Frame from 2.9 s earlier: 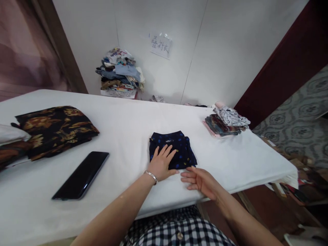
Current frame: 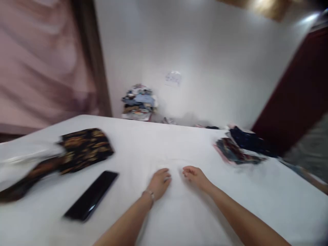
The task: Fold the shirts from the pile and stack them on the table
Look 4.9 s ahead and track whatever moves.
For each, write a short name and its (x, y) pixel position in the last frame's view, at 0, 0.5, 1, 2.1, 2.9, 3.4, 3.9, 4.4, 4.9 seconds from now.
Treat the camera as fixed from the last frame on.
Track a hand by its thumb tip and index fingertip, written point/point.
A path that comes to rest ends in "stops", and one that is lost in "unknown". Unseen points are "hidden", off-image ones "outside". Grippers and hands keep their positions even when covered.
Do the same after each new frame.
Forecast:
white checked shirt: (26, 157) (26, 157) outside hidden (175, 157) (173, 174) (160, 178) (173, 173) (176, 159)
left hand: (170, 179)/(172, 179) (166, 177)/(169, 178) (40, 163)/(30, 154) unknown
right hand: (185, 173)/(183, 170) (166, 174)/(164, 172) (166, 177)/(164, 174) (165, 174)/(164, 173) (177, 159)/(174, 156) (188, 155)/(188, 150) unknown

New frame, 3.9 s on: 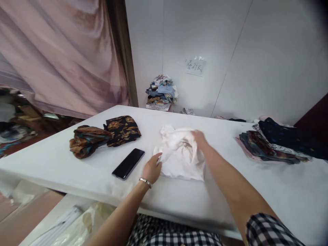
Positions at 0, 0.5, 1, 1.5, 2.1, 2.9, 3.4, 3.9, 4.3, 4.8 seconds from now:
white checked shirt: (181, 153) (189, 158) (185, 147) (187, 148) (192, 160) (188, 168) (190, 171) (191, 165) (193, 164) (188, 163)
left hand: (159, 163)/(162, 154) (156, 155)/(157, 149) (145, 122)/(147, 120) (175, 144)/(177, 140) (180, 158)/(179, 161) (170, 143)/(167, 140) (161, 137)/(160, 136) (155, 136)/(153, 132) (183, 178)/(185, 168) (166, 181)/(164, 182)

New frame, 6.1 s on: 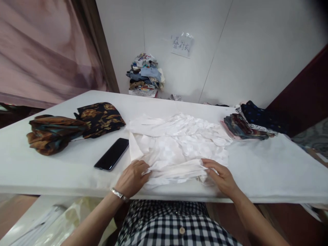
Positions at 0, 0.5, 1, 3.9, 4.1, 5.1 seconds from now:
left hand: (149, 172)/(149, 170) (132, 169)/(131, 169) (143, 168)/(142, 169) unknown
right hand: (207, 171)/(203, 169) (234, 165)/(232, 163) (236, 154)/(232, 157) (249, 146)/(245, 144) (232, 144)/(230, 144) (250, 166)/(246, 162)

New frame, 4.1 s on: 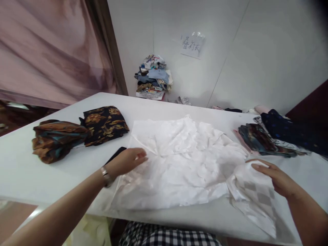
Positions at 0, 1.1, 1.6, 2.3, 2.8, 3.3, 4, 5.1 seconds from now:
white checked shirt: (179, 164) (182, 162) (182, 152) (173, 145) (180, 150) (180, 149) (184, 152) (185, 151)
left hand: (147, 158)/(146, 159) (141, 200)/(143, 187) unknown
right hand: (253, 166)/(249, 163) (278, 199)/(271, 191) (277, 150)/(265, 145) (231, 153)/(230, 148) (253, 164)/(251, 164) (225, 151)/(217, 149) (226, 161)/(220, 152) (240, 172)/(232, 165)

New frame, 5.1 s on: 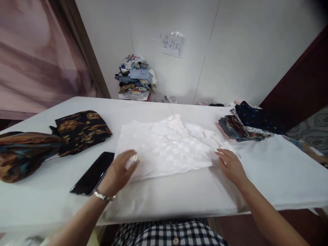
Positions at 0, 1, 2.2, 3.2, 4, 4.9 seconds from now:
white checked shirt: (170, 148) (166, 153) hidden (161, 156) (171, 156) (167, 158)
left hand: (136, 163)/(135, 154) (126, 183)/(138, 169) (132, 170)/(137, 157) (135, 127)/(136, 127) (125, 161)/(129, 161) (181, 150)/(194, 146)
right hand: (220, 159)/(213, 154) (204, 136)/(199, 136) unknown

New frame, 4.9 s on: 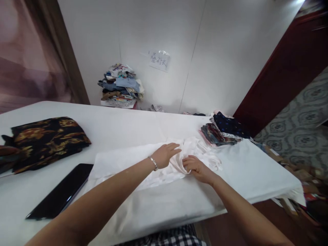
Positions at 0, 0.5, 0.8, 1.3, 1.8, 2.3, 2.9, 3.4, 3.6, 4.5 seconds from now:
white checked shirt: (154, 166) (155, 163) (154, 163) (152, 166) (153, 164) (161, 164) (156, 167) (162, 164) (160, 166) (155, 167)
left hand: (168, 157)/(180, 151) (173, 158)/(178, 159) (175, 160)/(181, 161) (173, 165)/(183, 163) (179, 173)/(180, 178) (162, 170)/(162, 177) (153, 177)/(156, 166) (152, 167)/(150, 170) (150, 156)/(143, 158) (115, 150)/(109, 152)
right hand: (191, 171)/(188, 176) (198, 147)/(196, 144) (193, 144)/(193, 139) (199, 149)/(196, 144) (191, 146)/(182, 142) unknown

